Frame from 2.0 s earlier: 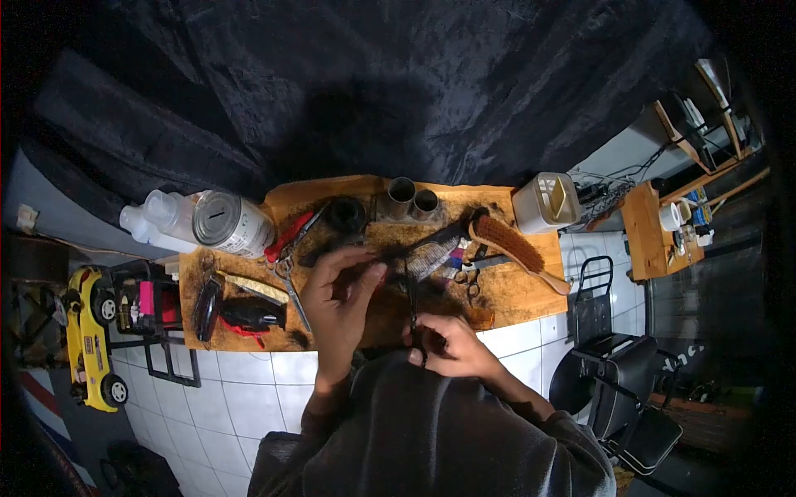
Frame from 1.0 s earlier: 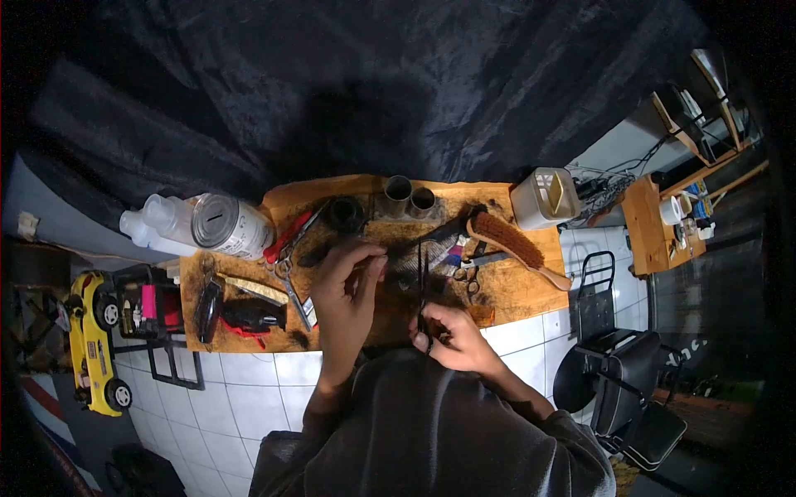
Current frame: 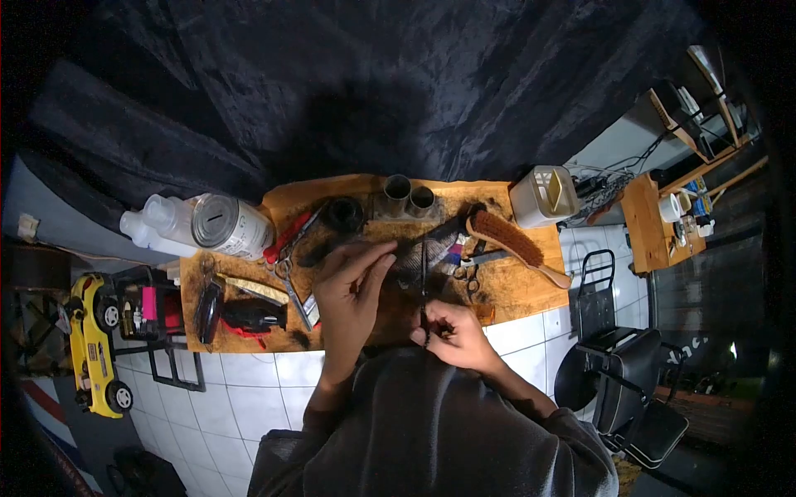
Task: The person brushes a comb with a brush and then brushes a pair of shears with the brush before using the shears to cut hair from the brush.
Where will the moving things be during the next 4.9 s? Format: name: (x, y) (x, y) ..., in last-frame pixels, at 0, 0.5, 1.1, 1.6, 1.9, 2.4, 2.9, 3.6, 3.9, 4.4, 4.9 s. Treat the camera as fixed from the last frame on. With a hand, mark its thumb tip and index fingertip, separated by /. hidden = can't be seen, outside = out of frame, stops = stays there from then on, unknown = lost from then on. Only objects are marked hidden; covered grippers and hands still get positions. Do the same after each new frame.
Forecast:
black barber shears: (423, 293) (417, 296) (418, 298) (416, 297) (414, 294) (454, 268) (454, 258) (461, 253) (460, 251) (479, 240) (463, 237)
tuft of dark hair: hidden hidden hidden hidden hidden hidden hidden (398, 238) (399, 241) (410, 254) (410, 266)
left hand: (385, 260)/(384, 248) (397, 268)/(391, 256) (385, 260)/(381, 245) (394, 278)/(384, 263) (393, 271)/(380, 257) (406, 279)/(406, 234) (391, 257)/(406, 240) (389, 238)/(394, 221) (404, 247)/(402, 220) (401, 259)/(400, 248) (410, 276)/(405, 240)
right hand: (416, 334)/(423, 328) (412, 337)/(419, 333) (409, 347)/(417, 327) (417, 341)/(419, 334) (418, 332)/(418, 333) (449, 288)/(434, 302) (447, 284)/(438, 294) (442, 290)/(439, 288) (438, 298)/(437, 291) (450, 273)/(448, 266) (427, 272)/(434, 262)

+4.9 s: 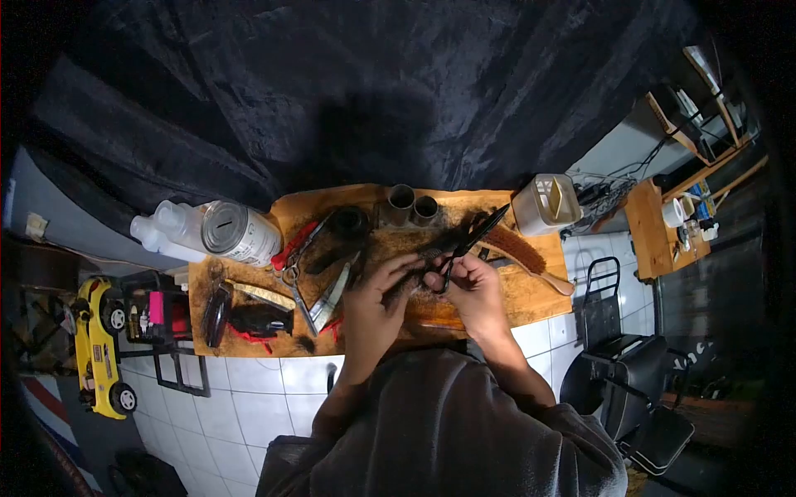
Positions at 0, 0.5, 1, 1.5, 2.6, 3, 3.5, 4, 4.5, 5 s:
black barber shears: (465, 245) (450, 252) (457, 247) (488, 250) (483, 267) (476, 266) (421, 304) (422, 297) (425, 303) (425, 304)
tuft of dark hair: (413, 273) (410, 289) (413, 294) (355, 260) (417, 305) (384, 267) (404, 267) (403, 266) (402, 267) (397, 263)
left hand: (414, 282)/(409, 247) (404, 295)/(412, 279) (438, 307)/(425, 280) (371, 263)/(363, 257) (421, 308)/(421, 292) (394, 272)/(392, 261) (391, 270)/(384, 252) (389, 268)/(378, 265) (387, 267)/(378, 264) (384, 265)/(377, 256)
right hand: (429, 278)/(437, 269) (421, 295)/(424, 281) (427, 287)/(430, 280) (462, 284)/(461, 269) (440, 308)/(452, 297) (444, 303)/(446, 272) (421, 351)/(417, 322) (429, 342)/(420, 325) (432, 341)/(425, 326) (421, 337)/(428, 320)

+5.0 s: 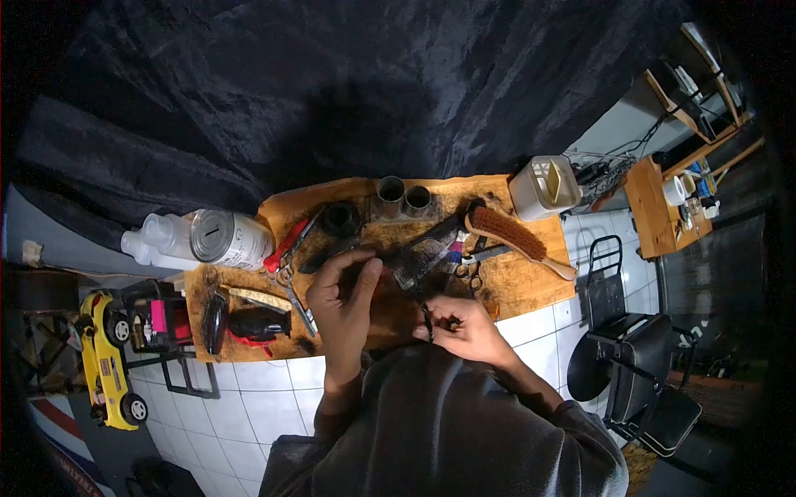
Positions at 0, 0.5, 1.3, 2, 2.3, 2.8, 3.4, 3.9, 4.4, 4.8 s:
tuft of dark hair: (388, 261) (398, 264) (402, 263) (406, 267) (398, 263) (402, 262) (402, 261) (399, 260) (399, 261) (407, 262)
left hand: (374, 263)/(367, 255) (390, 268)/(385, 258) (393, 272)/(384, 258) (402, 275)/(391, 261) (390, 268)/(384, 257) (395, 267)/(382, 242) (394, 268)/(379, 249) (394, 266)/(378, 250) (393, 266)/(378, 250) (405, 271)/(392, 252)
right hand: (419, 334)/(425, 316) (426, 335)/(424, 322) (430, 337)/(433, 326) (426, 342)/(429, 328) (429, 334)/(433, 327) (425, 344)/(422, 327) (414, 345)/(427, 318) (418, 331)/(432, 320) (416, 350)/(431, 326) (414, 343)/(426, 319)

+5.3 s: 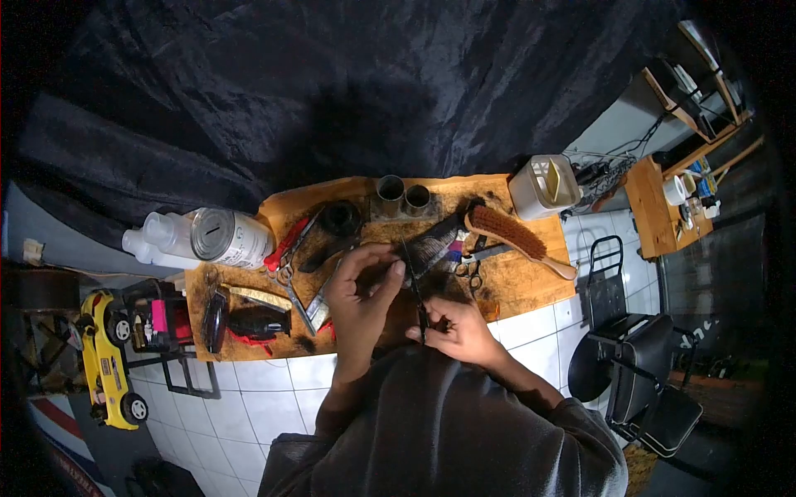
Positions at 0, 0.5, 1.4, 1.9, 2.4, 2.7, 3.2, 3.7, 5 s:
black barber shears: (417, 293) (417, 300) (423, 296) (417, 296) (414, 303) (416, 297) (418, 293) (423, 297) (435, 284)
left hand: (400, 265)/(386, 249) (389, 264)/(383, 255) (380, 261)/(373, 254) (380, 263)/(373, 253) (384, 263)/(376, 255) (397, 267)/(392, 259) (390, 262)/(385, 250) (385, 257)/(382, 248) (381, 255)/(383, 237)

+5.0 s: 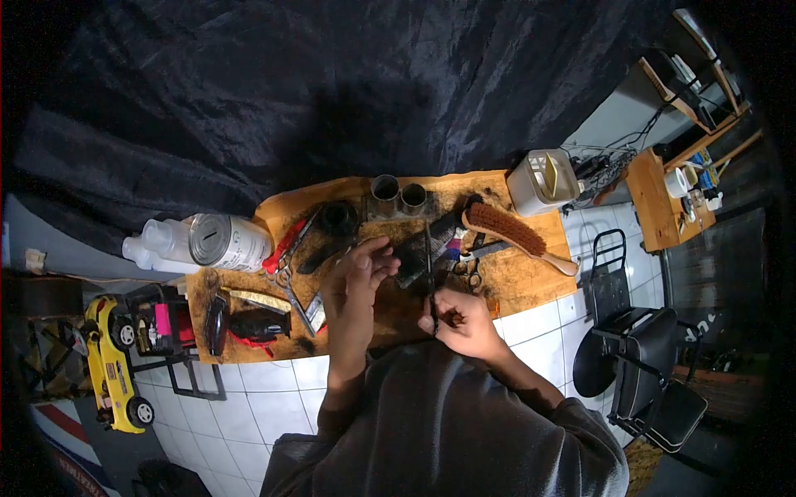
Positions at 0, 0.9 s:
black barber shears: (432, 283) (411, 297)
left hand: (375, 256)/(377, 238) (389, 261)/(384, 254)
right hand: (423, 325)/(441, 319) (414, 338)/(424, 320)

